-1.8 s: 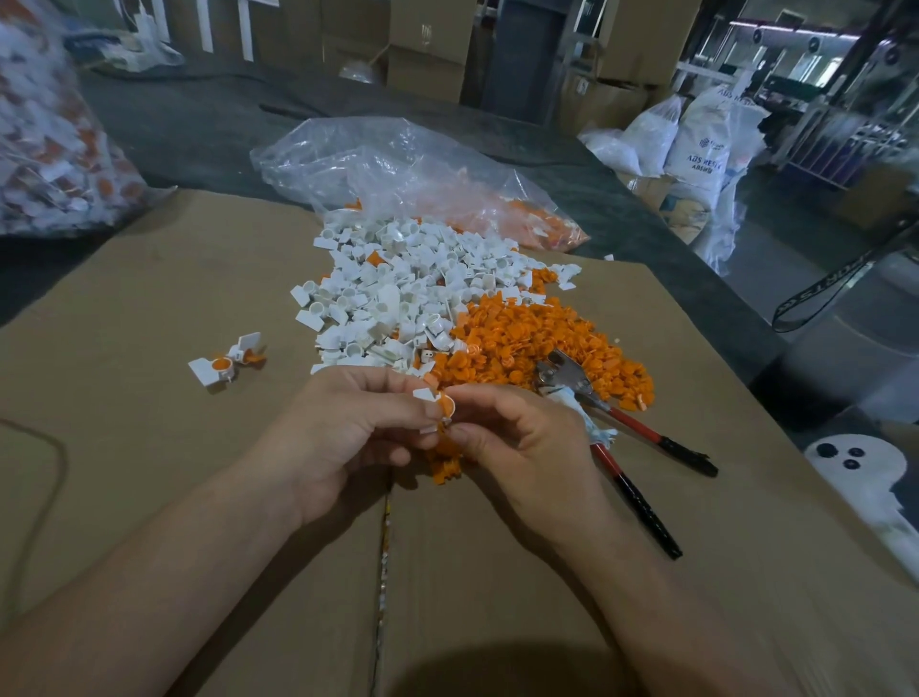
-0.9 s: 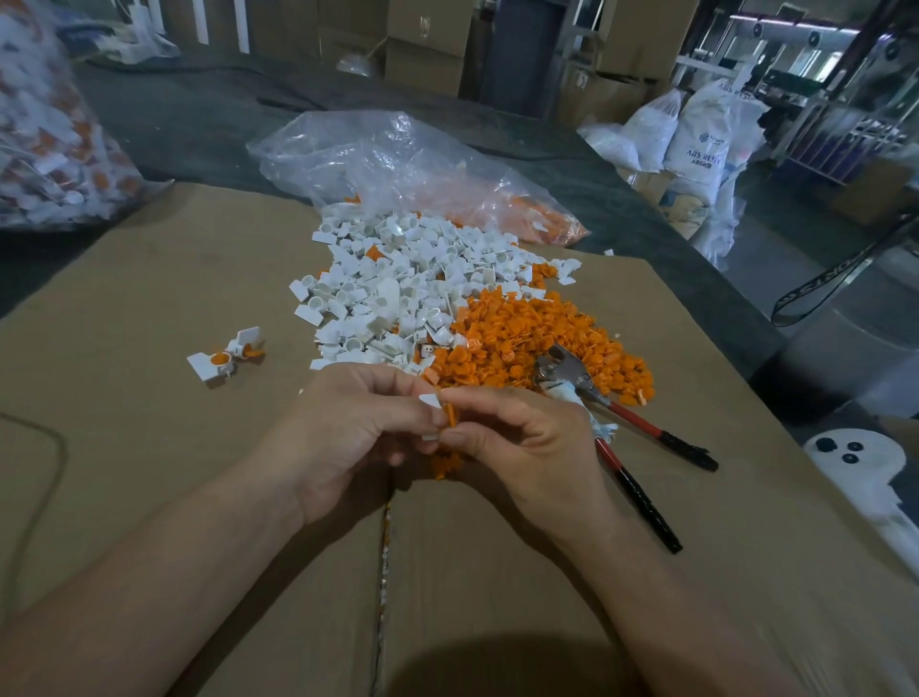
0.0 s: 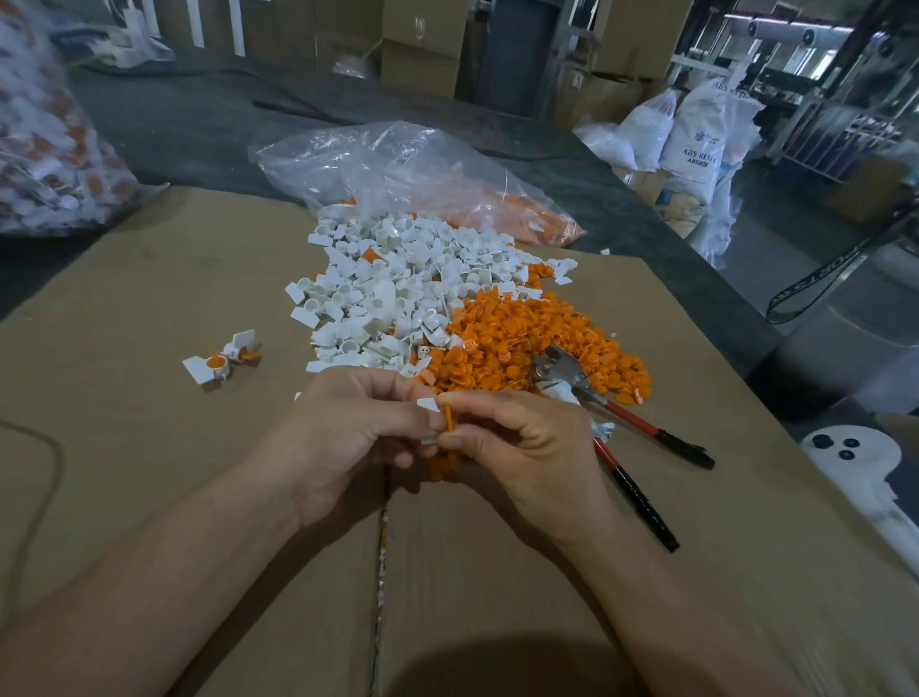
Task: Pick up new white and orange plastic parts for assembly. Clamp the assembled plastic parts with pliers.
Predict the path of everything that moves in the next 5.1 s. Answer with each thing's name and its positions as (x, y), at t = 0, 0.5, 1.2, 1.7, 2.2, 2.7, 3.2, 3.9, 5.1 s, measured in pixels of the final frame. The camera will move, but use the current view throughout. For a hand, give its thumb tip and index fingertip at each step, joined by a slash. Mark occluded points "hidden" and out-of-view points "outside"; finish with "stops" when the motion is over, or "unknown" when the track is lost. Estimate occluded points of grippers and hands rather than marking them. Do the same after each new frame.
red and black handled pliers: (589, 402) (583, 398) (558, 365) (493, 389) (488, 392) (484, 391) (579, 379) (567, 390) (580, 388)
white plastic clip with orange insert: (438, 412) (423, 387) (418, 359) (415, 358) (412, 359) (401, 350) hidden hidden (246, 356)
white plastic clip: hidden hidden hidden hidden hidden hidden hidden (364, 368) (448, 406)
left hand: (449, 437)/(446, 428) (431, 404)/(420, 398) (434, 373)/(416, 370) (432, 369)/(419, 369) (425, 369)/(416, 367) (417, 357)/(408, 348) (256, 350)/(260, 331) (374, 358)/(379, 356) (459, 437)/(469, 389)
right hand: (438, 425)/(439, 373) (544, 448)/(592, 401) (558, 397)/(538, 365) (493, 431)/(488, 394) (485, 421)/(494, 427) (473, 416)/(494, 419) (542, 411)/(582, 367) (527, 419)/(574, 361) (463, 395)/(461, 381)

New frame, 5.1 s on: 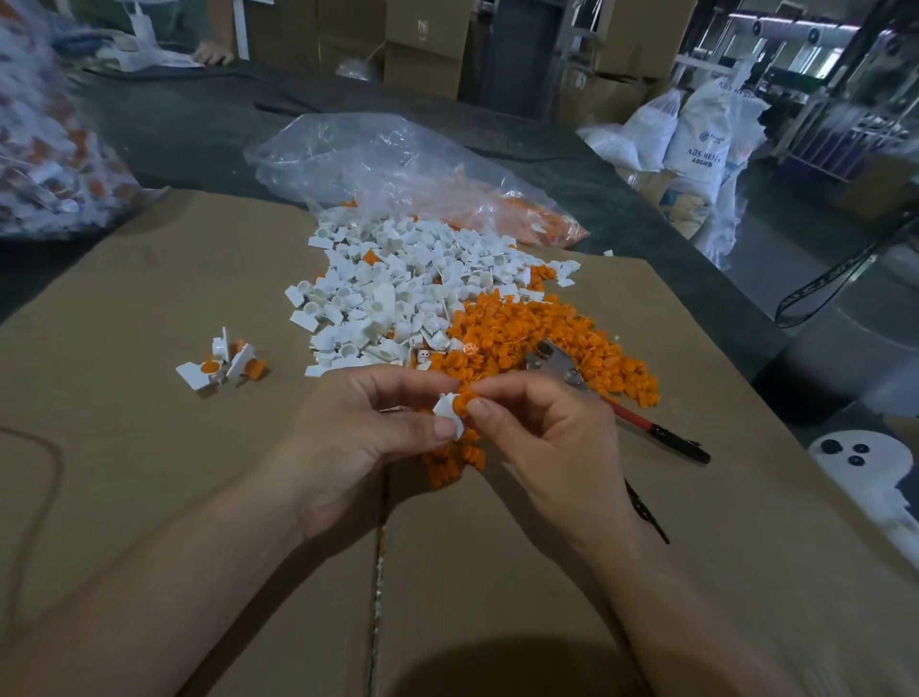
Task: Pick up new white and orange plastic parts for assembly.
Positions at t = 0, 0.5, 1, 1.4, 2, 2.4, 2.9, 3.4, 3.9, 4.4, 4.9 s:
white plastic clip: (447, 412) (445, 406) (447, 425) (440, 405) (438, 409) (436, 406) (435, 412) (428, 406) (432, 418) stops
orange plastic insert: (464, 405) (462, 404) (465, 421) (456, 417) (458, 422) (456, 419) (452, 419) (444, 408) (450, 423) stops
left hand: (458, 445)/(469, 395) (460, 438)/(464, 394) (465, 452)/(476, 404) (448, 413)/(478, 385) (461, 434)/(458, 415) (455, 439)/(451, 418) (451, 428)/(451, 423) (442, 428)/(438, 420) (452, 443)/(447, 438) (452, 437)/(451, 435) (449, 433)/(450, 435)
right hand: (463, 401)/(460, 387) (462, 409)/(453, 398) (462, 426)/(462, 435) (443, 431)/(454, 438) (447, 432)/(444, 388) (450, 427)/(447, 377) (445, 435)/(466, 346) (445, 442)/(446, 370) (445, 435)/(433, 392) (448, 432)/(444, 368) (451, 426)/(437, 395)

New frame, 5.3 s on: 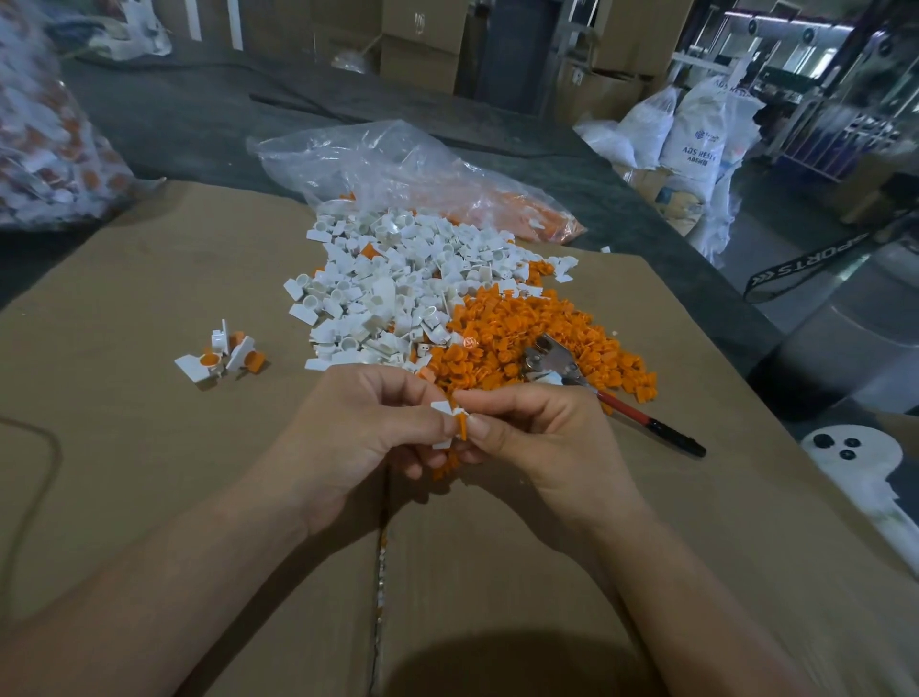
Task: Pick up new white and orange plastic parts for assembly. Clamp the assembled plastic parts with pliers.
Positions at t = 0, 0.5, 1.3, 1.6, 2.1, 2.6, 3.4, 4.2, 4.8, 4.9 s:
red and black handled pliers: (579, 382) (579, 382) (579, 382) (570, 390) (586, 371) (497, 377) (484, 391) (551, 374) (558, 385) (556, 390)
white plastic clip: (444, 415) (435, 411) (437, 409) (427, 397) (416, 378) (402, 345) (397, 350) (273, 333) (249, 353) (249, 353)
orange plastic insert: (461, 425) (455, 416) (455, 415) (445, 398) (433, 378) (425, 347) (419, 351) (297, 340) hidden hidden
left hand: (460, 429)/(463, 433) (457, 437)/(455, 433) (455, 430)/(449, 428) (445, 409)/(432, 404) (432, 388)/(424, 387) (425, 352)/(422, 365) (422, 353)/(411, 364) (279, 326)/(294, 334) (369, 366)/(363, 348) (366, 360)/(358, 352)
right hand: (459, 432)/(449, 405) (455, 433)/(432, 395) (460, 424)/(454, 373) (547, 442)/(590, 382) (594, 409)/(594, 373) (512, 421)/(499, 352) (492, 428)/(493, 420) (525, 408)/(558, 354) (524, 421)/(570, 362) (524, 423)/(568, 366)

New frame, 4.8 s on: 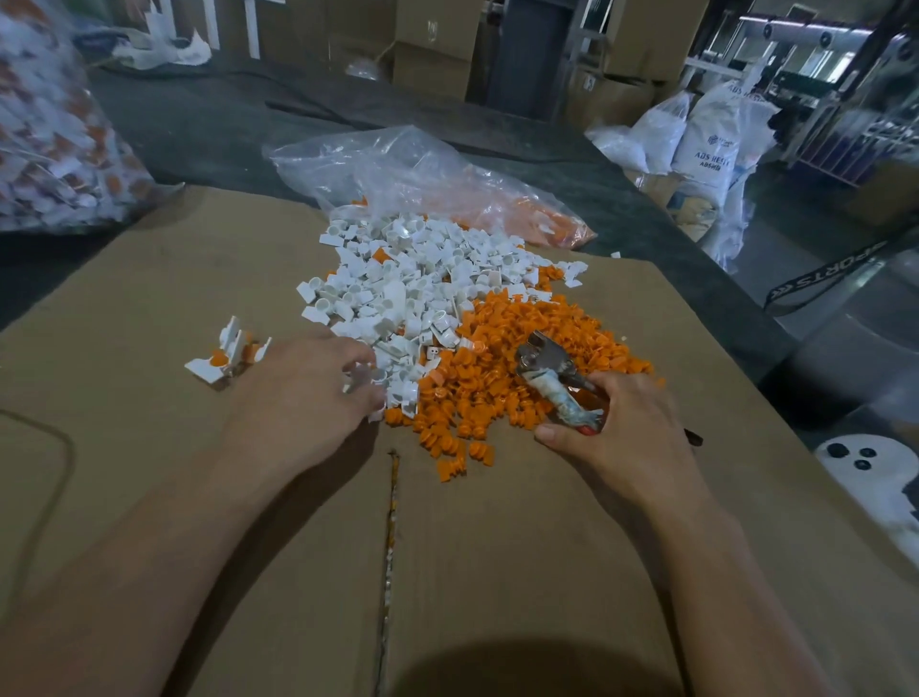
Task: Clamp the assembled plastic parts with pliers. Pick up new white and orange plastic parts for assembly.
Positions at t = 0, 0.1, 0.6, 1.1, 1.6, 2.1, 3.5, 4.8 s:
red and black handled pliers: (566, 389) (564, 395) (560, 394) (598, 395) stops
white plastic clip: hidden hidden (358, 352) (408, 365) (433, 379) (452, 345) (439, 365) (435, 371)
orange plastic insert: hidden hidden hidden hidden (460, 370) (474, 356) (457, 378) (451, 375)
left hand: (379, 368)/(373, 351) (376, 362)/(368, 354) (379, 345)/(358, 336) (423, 380)/(413, 356) (441, 400)/(431, 382) (456, 363)/(447, 348) (451, 380)/(456, 372) (449, 388)/(444, 382)
right hand: (531, 424)/(578, 367) (531, 427)/(576, 371) (527, 421)/(578, 363) (465, 439)/(454, 421) (462, 363)/(444, 349) (478, 357)/(467, 334) (456, 396)/(455, 343) (453, 398)/(445, 366)

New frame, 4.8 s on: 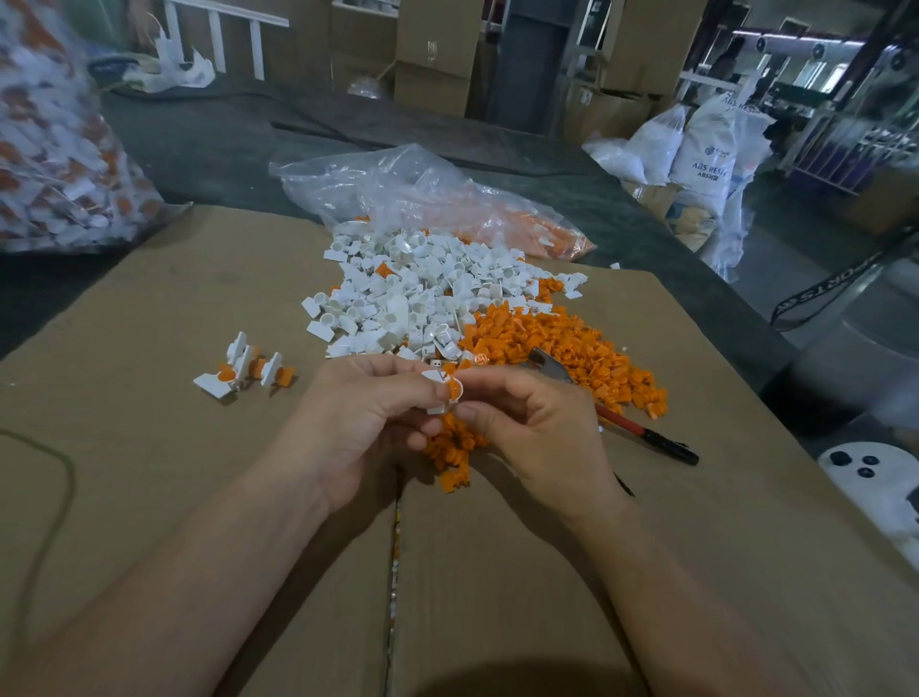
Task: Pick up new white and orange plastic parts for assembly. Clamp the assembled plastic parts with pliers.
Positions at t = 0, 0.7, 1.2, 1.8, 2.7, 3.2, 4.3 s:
red and black handled pliers: (596, 405) (596, 405) (596, 405) (596, 405) (571, 350) (500, 377) (491, 388)
white plastic clip: (438, 384) (438, 387) (439, 385) (433, 377) (418, 355) stops
orange plastic insert: (454, 388) (457, 395) (458, 397) (450, 378) (435, 352) (435, 345) (431, 354)
left hand: (452, 401)/(447, 394) (456, 407)/(453, 400) (455, 407)/(453, 403) (449, 387)/(440, 380) (436, 360)/(427, 357) (437, 348)/(429, 348) (432, 356)/(429, 355)
right hand: (456, 410)/(448, 380) (456, 407)/(462, 347) (458, 406)/(461, 350) (537, 385)/(563, 328) (575, 390)/(565, 352) (517, 423)/(505, 351) (504, 427)/(509, 423)

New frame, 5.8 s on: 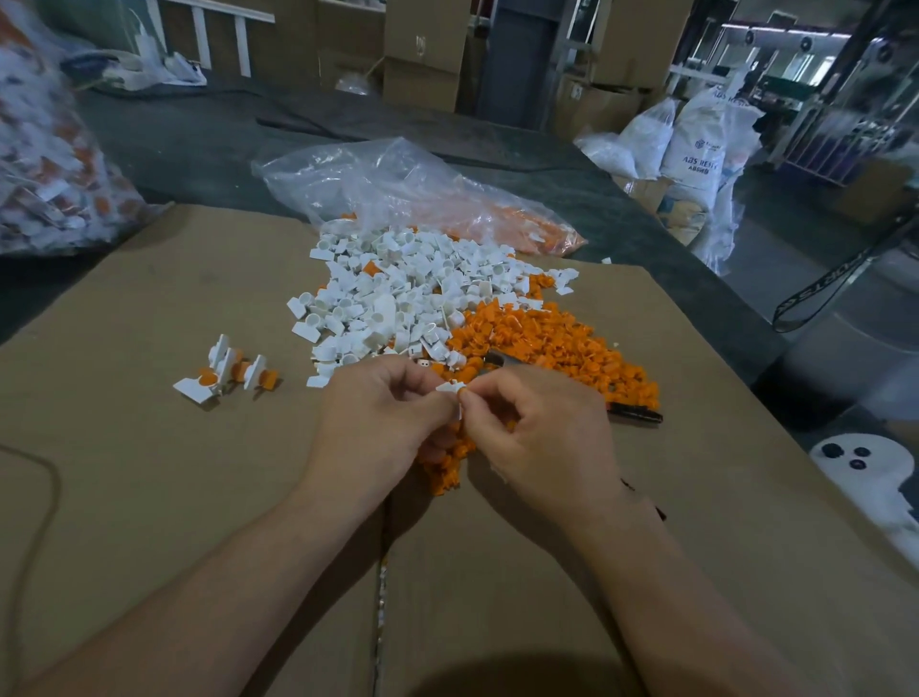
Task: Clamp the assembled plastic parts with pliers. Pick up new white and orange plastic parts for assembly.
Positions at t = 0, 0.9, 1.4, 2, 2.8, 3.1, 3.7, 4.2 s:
white plastic clip: (449, 388) (448, 396) (437, 374) (433, 373) stops
orange plastic insert: hidden hidden hidden hidden hidden (438, 483) (421, 476) (459, 416)
left hand: (456, 398)/(453, 403) (457, 399)/(454, 408) (433, 376)/(428, 377) (432, 373)/(427, 374) (431, 376)/(428, 375) (429, 374)/(423, 371) (429, 372)/(421, 366) (429, 376)/(425, 375)
right hand: (465, 386)/(466, 404) (451, 389)/(476, 432) (493, 376)/(488, 407) (514, 393)/(521, 395) (608, 357)/(591, 347) (431, 480)/(431, 456) (404, 491)/(389, 445) (462, 411)/(439, 394)

